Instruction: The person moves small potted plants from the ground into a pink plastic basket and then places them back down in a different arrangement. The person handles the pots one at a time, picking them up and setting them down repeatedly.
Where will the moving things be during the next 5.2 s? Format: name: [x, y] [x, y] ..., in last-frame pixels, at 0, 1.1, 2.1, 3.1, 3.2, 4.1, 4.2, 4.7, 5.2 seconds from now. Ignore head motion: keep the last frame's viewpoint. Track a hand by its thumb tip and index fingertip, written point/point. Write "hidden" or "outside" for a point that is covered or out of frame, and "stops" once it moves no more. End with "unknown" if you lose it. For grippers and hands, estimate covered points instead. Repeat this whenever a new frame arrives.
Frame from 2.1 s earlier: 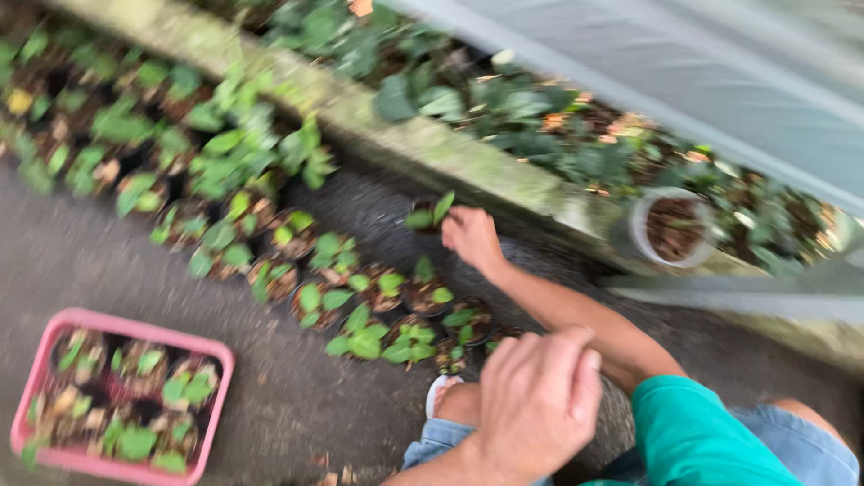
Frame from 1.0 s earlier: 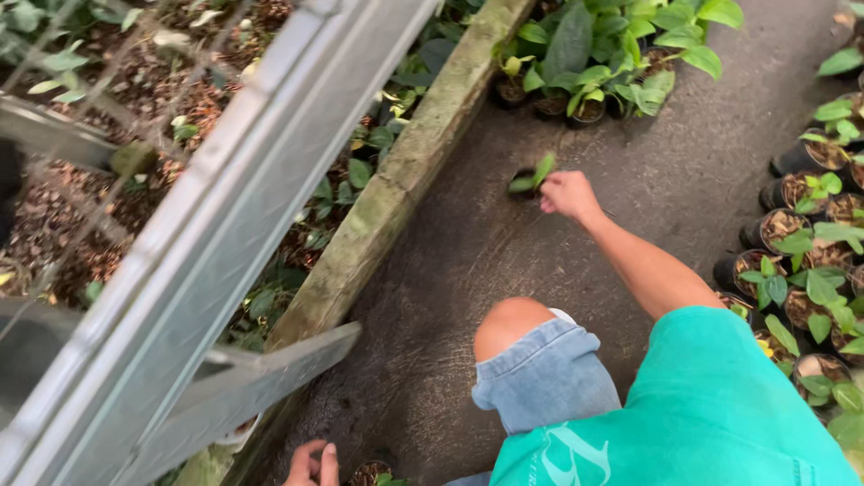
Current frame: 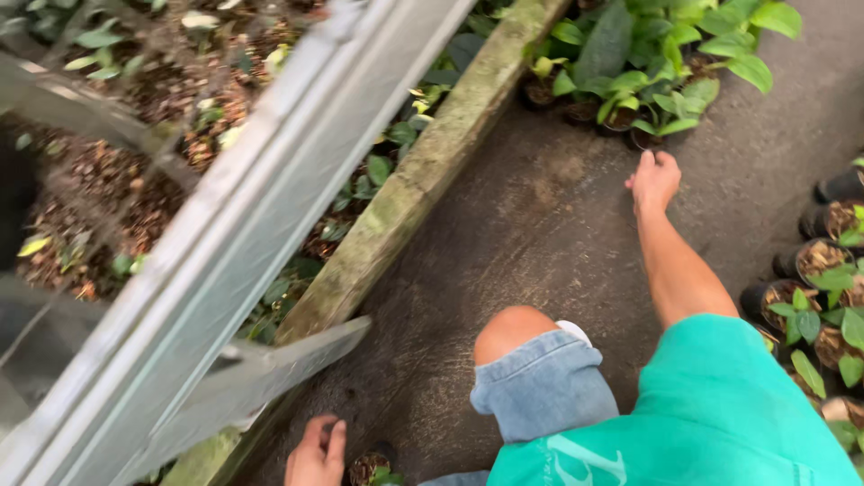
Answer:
potted plant with long green leaves: outside outside outside [347, 426] [376, 383] [518, 121] [514, 120] [514, 117] hidden
left hand: [341, 426]/[332, 420] outside outside outside outside [296, 459]/[282, 459] [297, 459]/[282, 460] [304, 459]/[292, 454] outside
right hand: [647, 153]/[651, 152] outside outside [361, 399]/[367, 396] [388, 358]/[394, 356] [531, 126]/[527, 134] [527, 122]/[524, 130] [530, 134]/[528, 131] [416, 331]/[417, 333]

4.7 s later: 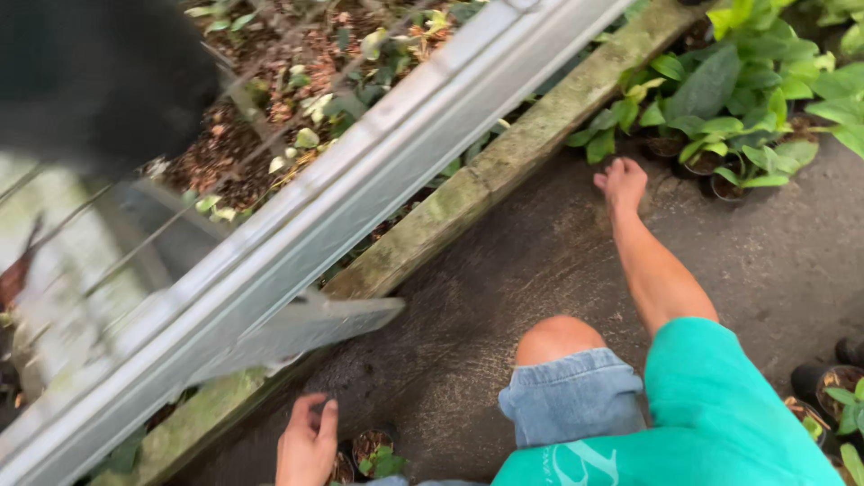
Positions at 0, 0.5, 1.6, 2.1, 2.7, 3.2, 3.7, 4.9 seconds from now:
potted leafy vine with a long shoot: outside outside outside outside outside outside outside [546, 254]
left hand: [333, 405]/[321, 398] [280, 482]/[270, 463] outside outside outside outside outside [503, 274]/[499, 300]
right hand: [616, 154]/[614, 151] [462, 315]/[460, 319] [282, 443]/[283, 436] [307, 434]/[308, 428] [308, 439]/[310, 432] [292, 469]/[290, 459] [268, 448]/[286, 442] [606, 160]/[620, 140]

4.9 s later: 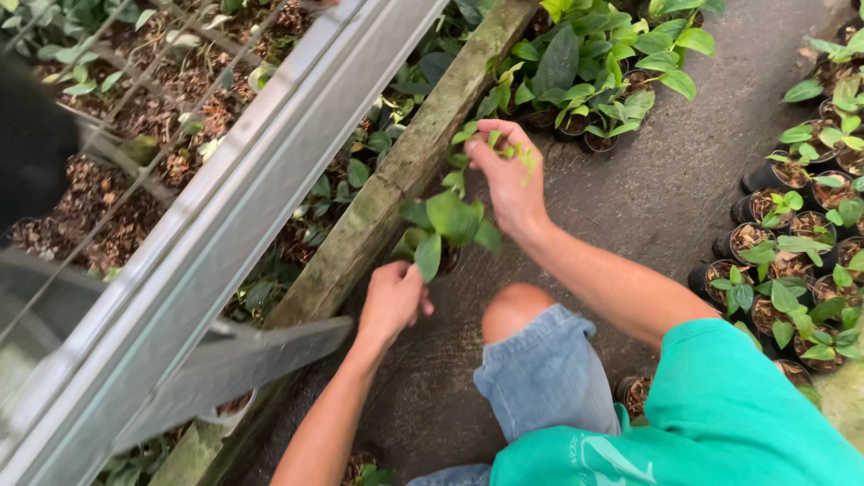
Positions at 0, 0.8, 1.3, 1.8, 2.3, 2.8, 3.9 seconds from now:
potted leafy vine with a long shoot: [440, 235] [523, 122] [529, 118] stops
left hand: [419, 264]/[423, 289] [516, 166]/[524, 175] [528, 155]/[535, 160] [534, 195]/[536, 200] [379, 387]/[385, 369] outside outside
right hand: [471, 145]/[478, 126] [544, 73]/[551, 44] [547, 49]/[554, 24] [545, 92]/[582, 59] [422, 197]/[431, 196] [346, 439]/[338, 426] [374, 423]/[372, 414]

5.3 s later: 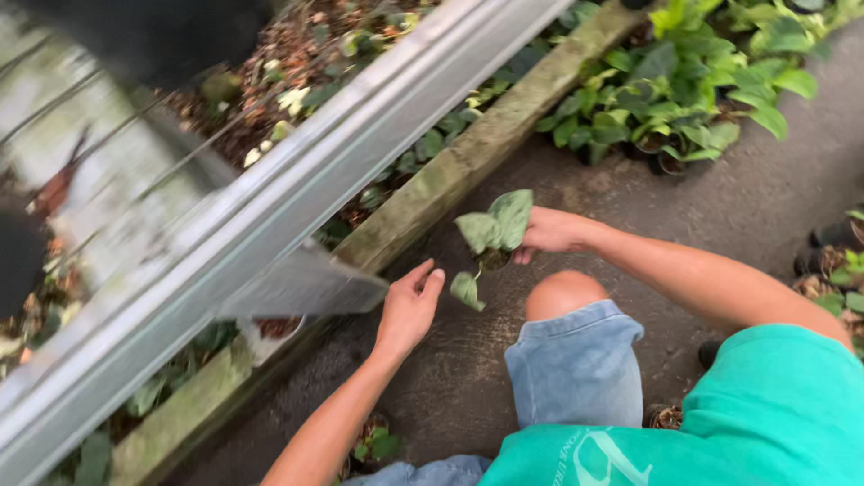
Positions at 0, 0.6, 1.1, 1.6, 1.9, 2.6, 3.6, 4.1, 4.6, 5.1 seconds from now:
potted plant with silvery leaves: [494, 243] [643, 167] [637, 157] hidden hidden hidden hidden hidden hidden hidden
left hand: [439, 271]/[429, 259] [462, 297]/[458, 291] [420, 334]/[423, 319] outside/[242, 480] outside outside outside stops
right hand: [505, 239]/[496, 245] [634, 175]/[633, 173] [600, 168]/[596, 168] [472, 269]/[472, 262] [393, 349]/[393, 339] [301, 436]/[301, 422] outside outside outside outside

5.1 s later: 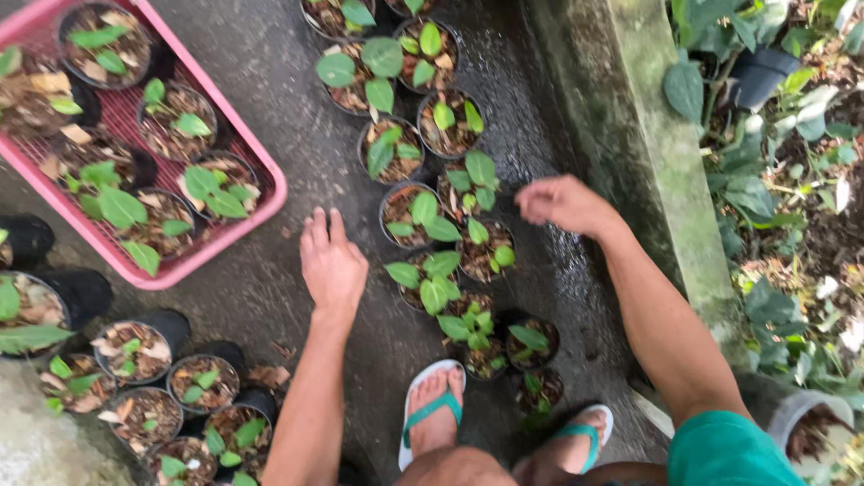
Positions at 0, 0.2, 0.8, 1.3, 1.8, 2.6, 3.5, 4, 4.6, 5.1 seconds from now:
black pot with dark-leaved seedling: [531, 342] [531, 342] [553, 287] [531, 40] [527, 29] hidden [522, 31] [522, 31] hidden hidden
black pot with small green seedling: [540, 390] [540, 390] [540, 390] [540, 390] [540, 390] [539, 386] [556, 109] [546, 75] [555, 92] [555, 92]
black pot with lime-leaved seedling: [486, 250] [486, 250] [486, 250] [486, 250] [486, 250] [486, 250] [486, 250] [486, 250] [486, 250] [507, 247]
right hand: [527, 207]/[517, 204] [546, 289]/[535, 283] [579, 281]/[567, 267] [547, 66]/[541, 59] [546, 33]/[540, 27] [559, 373]/[532, 356] [573, 130]/[566, 119] [558, 101]/[553, 94] [526, 200]/[519, 190] [539, 242]/[529, 226]

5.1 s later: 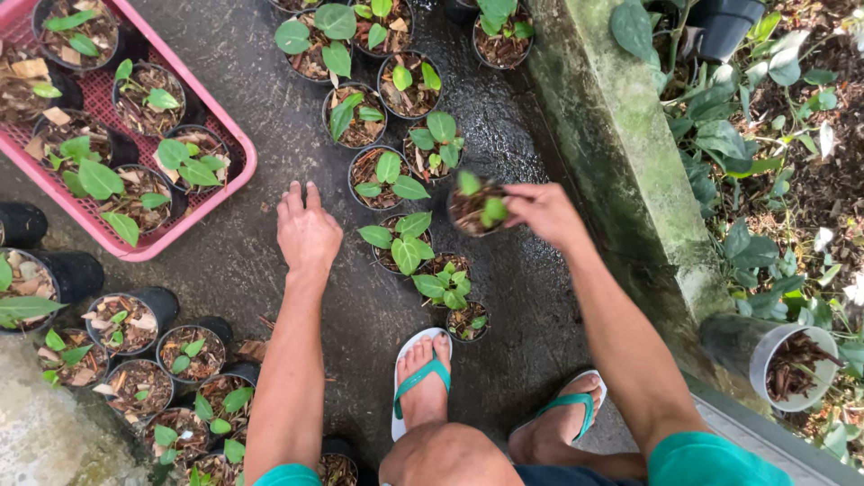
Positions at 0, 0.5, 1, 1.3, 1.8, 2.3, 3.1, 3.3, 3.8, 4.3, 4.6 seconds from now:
black pot with lime-leaved seedling: [478, 207] [532, 97] stops
black pot with blue-green seedling: [433, 149] [433, 149] [433, 149] [433, 149] [439, 151] [552, 159] [556, 149] stops
black pot with bushy green seedling: [444, 281] [444, 281] [444, 281] [444, 281] [444, 281] [444, 281] [444, 281] [446, 281] [456, 277] [562, 217] [574, 201]
black pot with broad-leaved seedling: [402, 243] [402, 243] [402, 243] [402, 243] [402, 243] [402, 243] [403, 245] [404, 244] [406, 241] [417, 242] [449, 241]
left hand: [320, 212]/[307, 184] [321, 213]/[309, 183] [323, 213]/[310, 184] [334, 226]/[323, 199] [370, 260]/[371, 245] [378, 256]/[374, 242] [378, 256]/[375, 243] [378, 255]/[376, 243] [382, 256]/[379, 244] [393, 256]/[393, 245] [422, 254]/[422, 242]
right hand: [509, 201]/[500, 187] [549, 119]/[542, 111] [481, 176]/[480, 163] [457, 169]/[462, 154] [461, 168]/[459, 157] [563, 183]/[560, 174] [492, 294]/[486, 286] [478, 279]/[469, 264] [481, 269]/[472, 259] [584, 234]/[569, 221] [588, 223]/[577, 211]

